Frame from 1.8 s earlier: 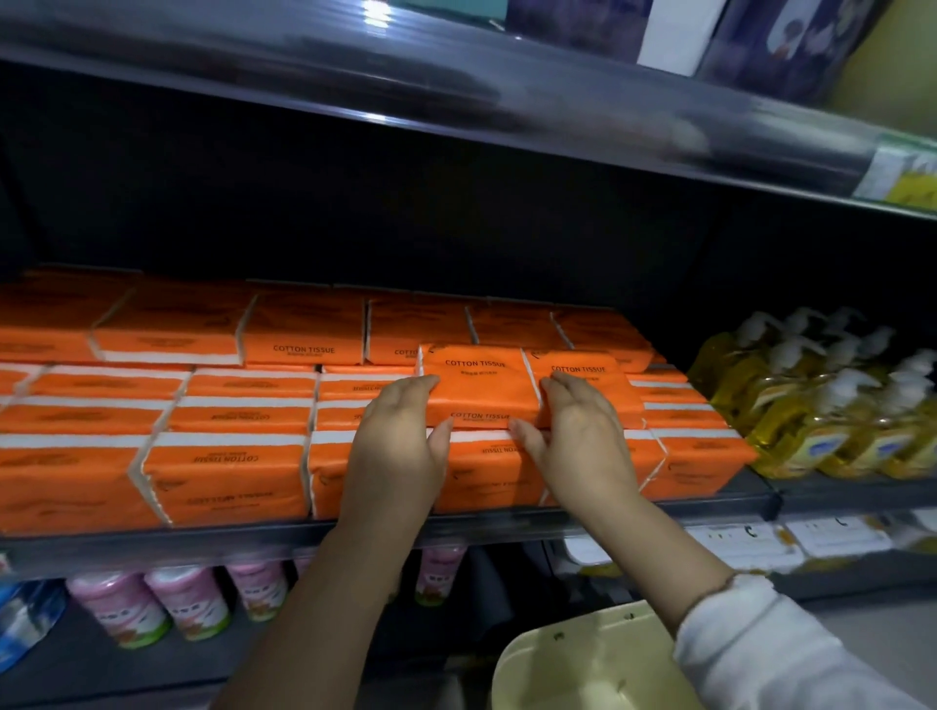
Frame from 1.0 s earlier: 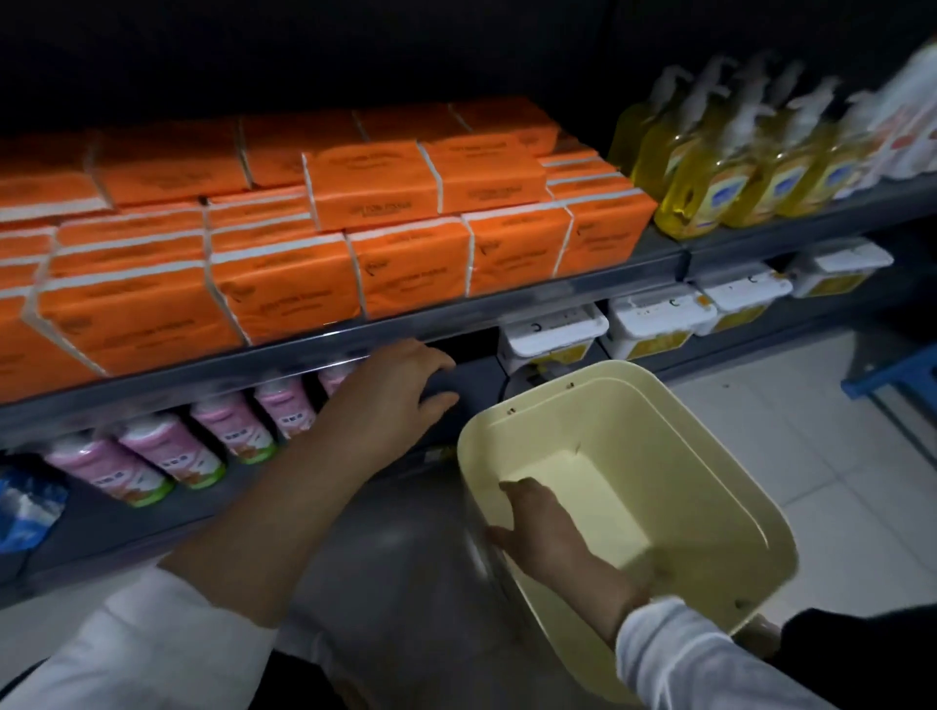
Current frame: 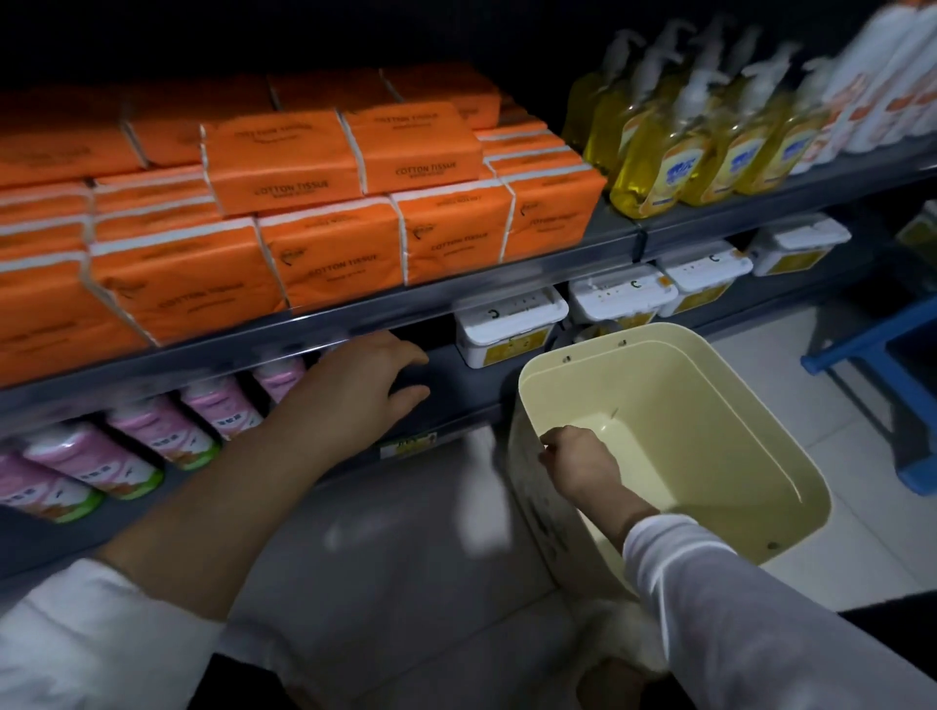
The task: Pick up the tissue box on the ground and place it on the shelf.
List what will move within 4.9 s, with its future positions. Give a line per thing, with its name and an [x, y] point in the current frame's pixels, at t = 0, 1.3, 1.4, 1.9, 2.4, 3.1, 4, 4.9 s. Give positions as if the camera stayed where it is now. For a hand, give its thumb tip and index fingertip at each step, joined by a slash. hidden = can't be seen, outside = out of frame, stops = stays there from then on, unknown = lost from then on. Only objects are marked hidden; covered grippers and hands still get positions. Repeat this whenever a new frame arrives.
orange cotton tissue pack: hidden outside outside outside outside outside [105, 682] outside
left hand: [427, 385]/[426, 350] outside outside outside outside outside outside outside
right hand: [540, 452]/[542, 447] [50, 504]/[14, 459] [17, 519]/outside outside outside/[50, 683] outside [95, 661]/[100, 633] outside

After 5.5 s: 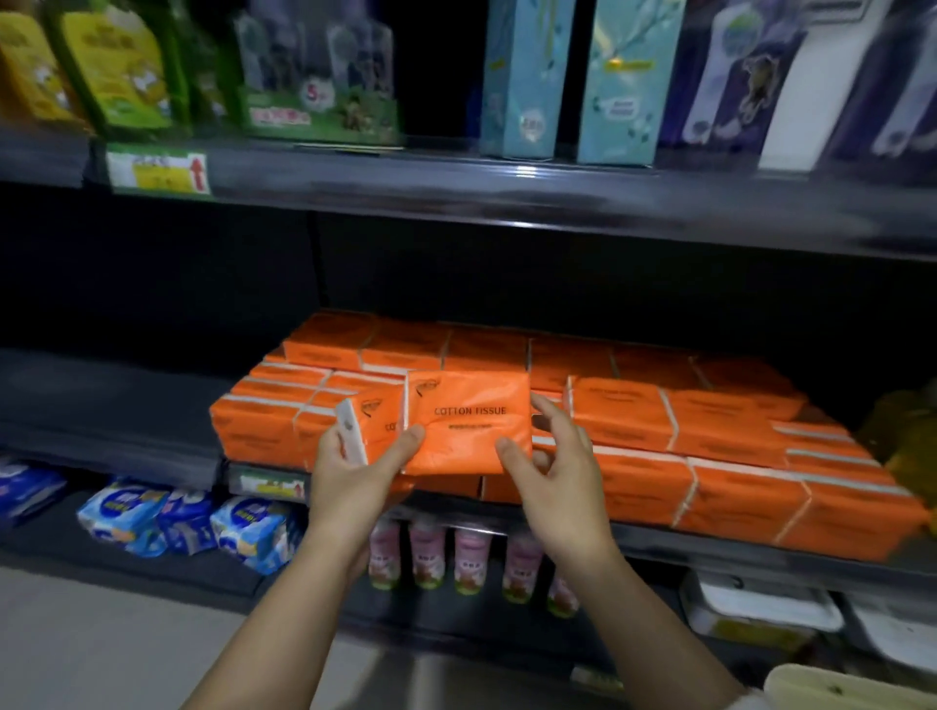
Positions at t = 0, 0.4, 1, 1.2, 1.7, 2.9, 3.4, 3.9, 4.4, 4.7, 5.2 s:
orange cotton tissue pack: [468, 422] [505, 383] [501, 396] [507, 395] [514, 394] [520, 395] [528, 400] stops
orange cotton tissue pack: [375, 425] [362, 387] [373, 386] [387, 390] [408, 387] [434, 384] [425, 389] stops
left hand: [420, 419]/[373, 410] [362, 385]/[347, 380] [353, 390]/[319, 382] [358, 385]/[331, 372] [381, 375]/[362, 360] [410, 404]/[413, 378] [356, 421]/[356, 397] outside outside outside outside
right hand: [498, 433]/[525, 380] [541, 384]/[555, 359] [504, 412]/[511, 369] [515, 430]/[485, 388] [510, 435]/[508, 410] [518, 410]/[520, 382] [445, 438]/[441, 409] [252, 658]/[241, 618] outside outside outside

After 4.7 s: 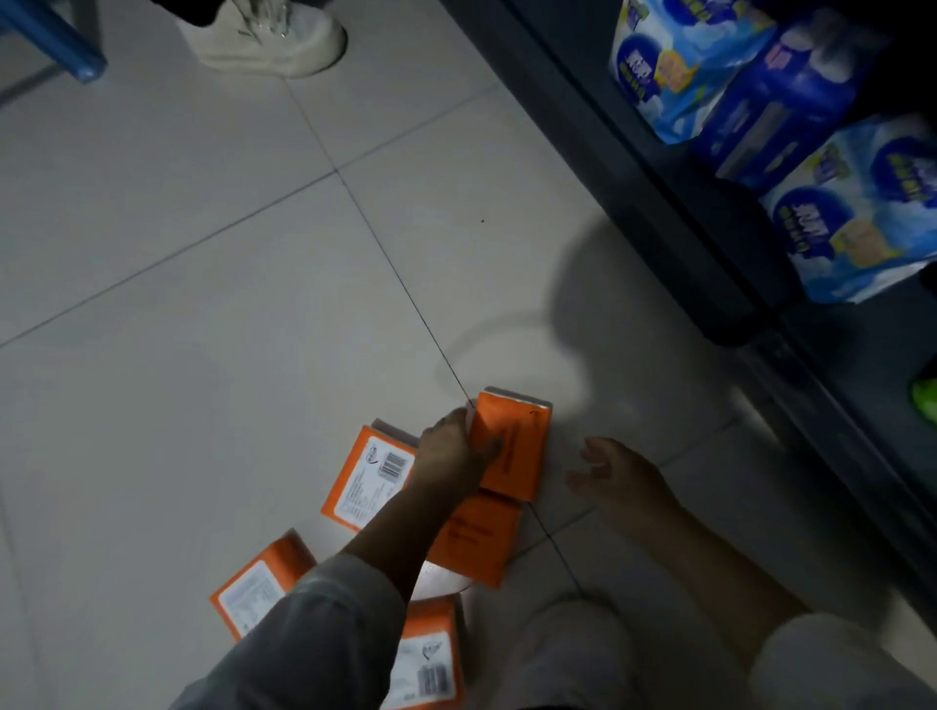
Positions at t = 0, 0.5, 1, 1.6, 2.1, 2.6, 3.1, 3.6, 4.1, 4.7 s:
orange cotton tissue pack: [511, 444] [570, 454] [644, 482] [882, 484] hidden hidden hidden hidden hidden hidden
orange cotton tissue pack: [476, 537] [476, 537] [465, 545] [574, 405] hidden hidden hidden hidden hidden hidden
left hand: [500, 432]/[471, 411] [547, 438]/[538, 438] [450, 600]/[450, 503] [551, 422]/[523, 373] unknown
right hand: [562, 482]/[582, 441] [563, 472]/[569, 451] [637, 497]/[641, 486] [850, 506]/[861, 474] unknown

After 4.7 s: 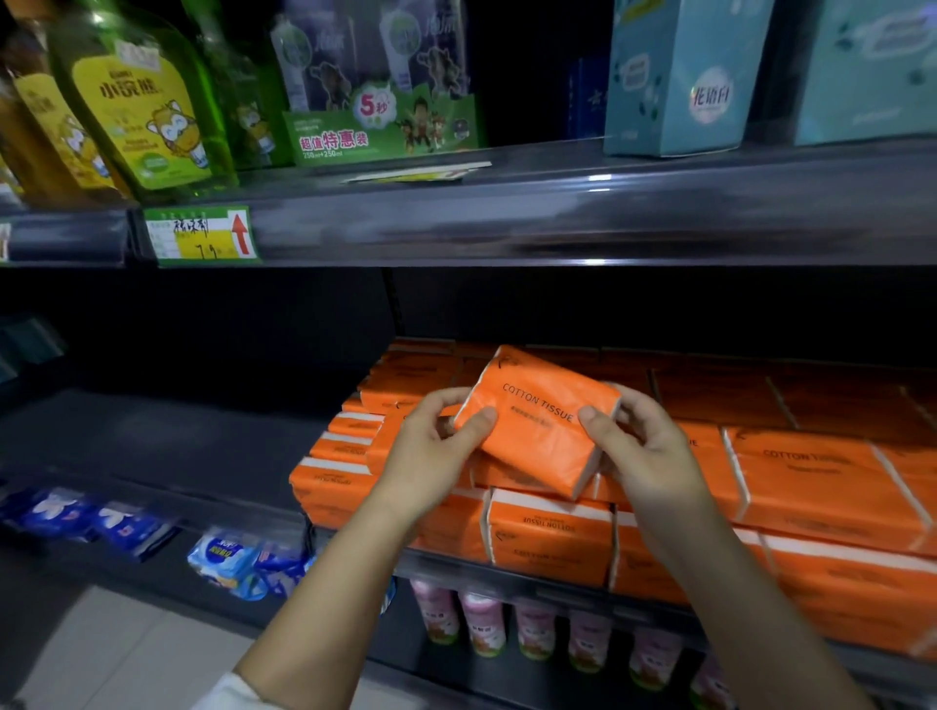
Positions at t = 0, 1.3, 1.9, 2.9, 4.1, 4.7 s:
orange cotton tissue pack: [536, 420] [464, 396] stops
left hand: [491, 410]/[483, 390] [292, 576]/[269, 553] outside unknown
right hand: [581, 406]/[589, 380] [477, 514]/[478, 459] outside outside outside outside

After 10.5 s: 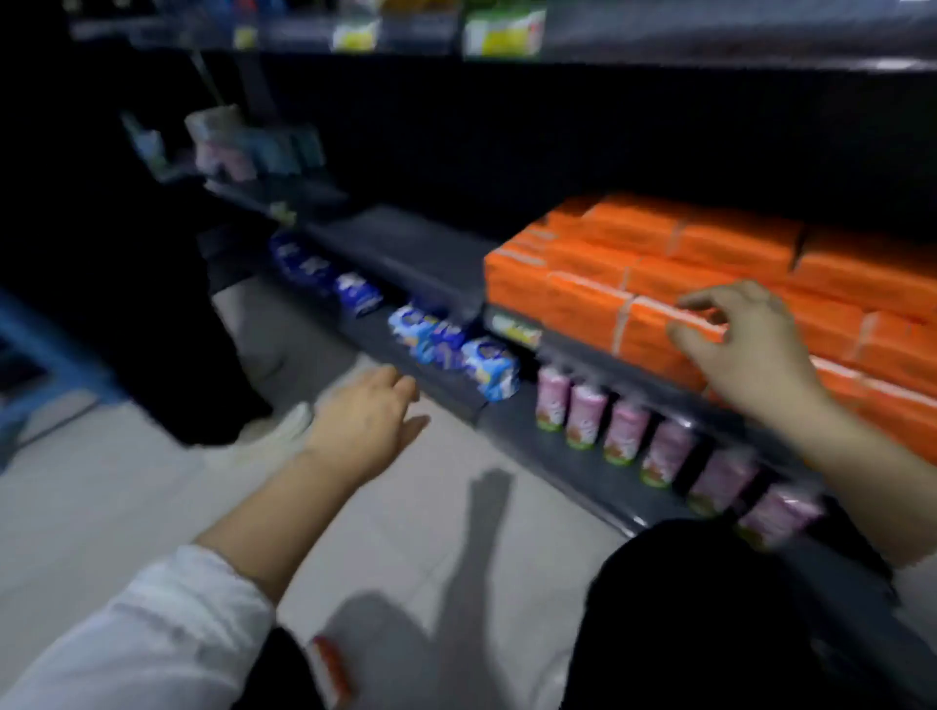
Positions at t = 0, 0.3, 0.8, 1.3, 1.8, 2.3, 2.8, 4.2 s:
orange cotton tissue pack: [328, 670] [328, 670] [328, 670] [323, 682] [258, 530] [301, 453] [466, 380] [804, 340]
left hand: [428, 417]/[412, 396] [187, 511]/[172, 497] [228, 608]/[220, 606] [298, 653]/[296, 675] [241, 546]/[245, 525] [208, 433]/[184, 403] [442, 418]/[434, 394] [800, 304]/[758, 246]
right hand: [668, 329]/[675, 309] [416, 481]/[420, 459] [333, 593]/[345, 580] [325, 659]/[321, 660] [286, 506]/[279, 515] [332, 456]/[320, 436] [462, 427]/[501, 362] [857, 362]/[886, 335]

